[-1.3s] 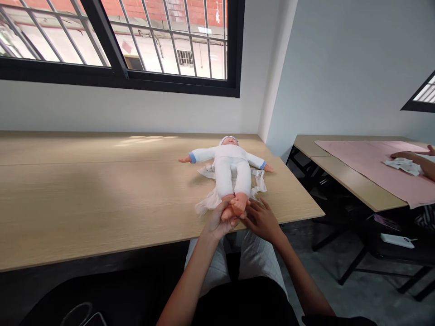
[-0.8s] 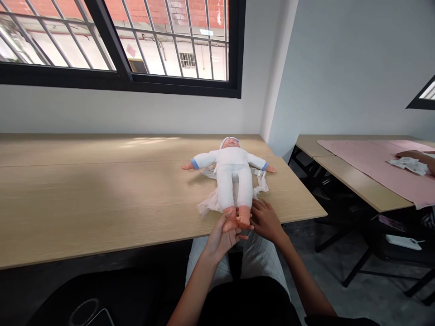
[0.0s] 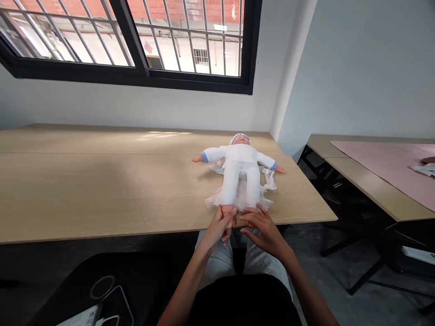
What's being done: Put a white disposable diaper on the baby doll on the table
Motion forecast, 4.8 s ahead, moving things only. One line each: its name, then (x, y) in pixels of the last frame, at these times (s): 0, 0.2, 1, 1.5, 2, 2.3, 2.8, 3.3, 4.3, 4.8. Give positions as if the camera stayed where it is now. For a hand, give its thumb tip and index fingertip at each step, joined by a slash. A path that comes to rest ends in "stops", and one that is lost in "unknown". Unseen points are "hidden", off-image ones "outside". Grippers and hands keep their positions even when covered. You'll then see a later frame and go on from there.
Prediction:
white disposable diaper: (241, 191) (241, 191) (241, 191) (239, 193) (239, 187) (243, 183) (238, 172) (245, 169) stops
left hand: (238, 208)/(233, 212) (238, 209)/(227, 210) (212, 202)/(212, 190) (227, 214)/(221, 201) (215, 210)/(222, 200) (215, 211)/(226, 197) (230, 198)/(229, 188) (234, 169)/(237, 166) unknown
right hand: (244, 231)/(238, 222) (247, 228)/(240, 222) (266, 222)/(258, 217) (249, 208)/(250, 199) (257, 203)/(250, 201) (261, 188)/(257, 183) (257, 175)/(251, 174) (263, 163)/(258, 165) (251, 151)/(255, 157) (253, 154)/(255, 157)

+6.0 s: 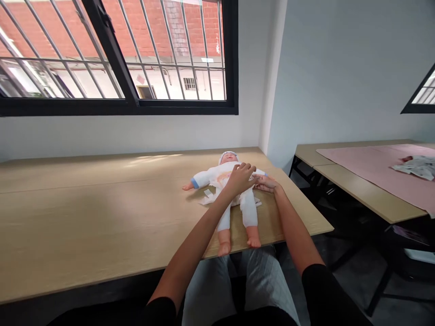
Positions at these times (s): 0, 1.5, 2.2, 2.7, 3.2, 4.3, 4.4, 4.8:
left hand: (256, 177)/(253, 175) (252, 180)/(250, 184) (255, 185)/(252, 181) (254, 185)/(254, 186) (261, 197)/(260, 192) (255, 182)/(254, 183) (252, 180)/(252, 180) (257, 176)/(256, 176)
right hand: (252, 183)/(250, 177) (255, 201)/(249, 193) (260, 176)/(263, 173) (262, 178)/(264, 175) (262, 182)/(264, 177) (261, 185)/(264, 182) (261, 183)/(265, 181) (262, 176)/(264, 174)

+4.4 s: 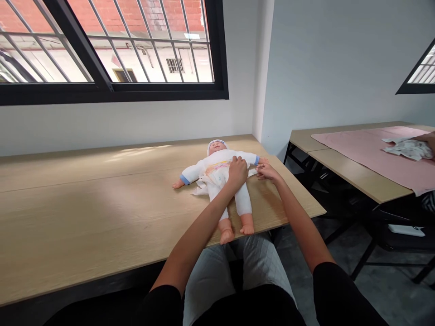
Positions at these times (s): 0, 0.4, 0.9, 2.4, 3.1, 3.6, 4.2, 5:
left hand: (244, 168)/(245, 169) (249, 165)/(248, 165) (247, 166)/(248, 168) (246, 163)/(247, 163) (253, 177)/(249, 175) (251, 180)/(254, 182) (251, 175)/(240, 169) (206, 189)/(203, 188)
right hand: (254, 172)/(257, 169) (255, 164)/(257, 162) (253, 164)/(257, 162) (256, 165)/(256, 160) (254, 160)/(258, 155) (232, 165)/(229, 161) (257, 154)/(257, 158) (257, 155)/(257, 158)

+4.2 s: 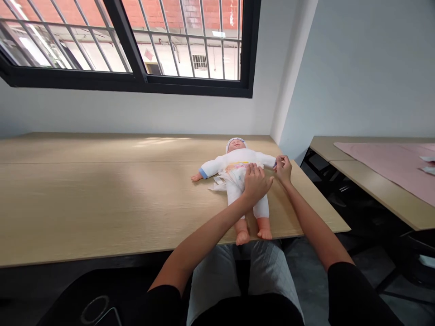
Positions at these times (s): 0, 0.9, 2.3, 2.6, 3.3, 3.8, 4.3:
left hand: (271, 177)/(260, 169) (224, 185)/(220, 183) (211, 168)/(212, 169) (216, 168)/(214, 169) (237, 167)/(234, 170) (241, 168)/(238, 168) (240, 166)/(237, 165)
right hand: (278, 156)/(278, 160) (279, 157)/(278, 160) (225, 166)/(222, 160) (222, 180)/(223, 175) (231, 177)/(235, 160) stops

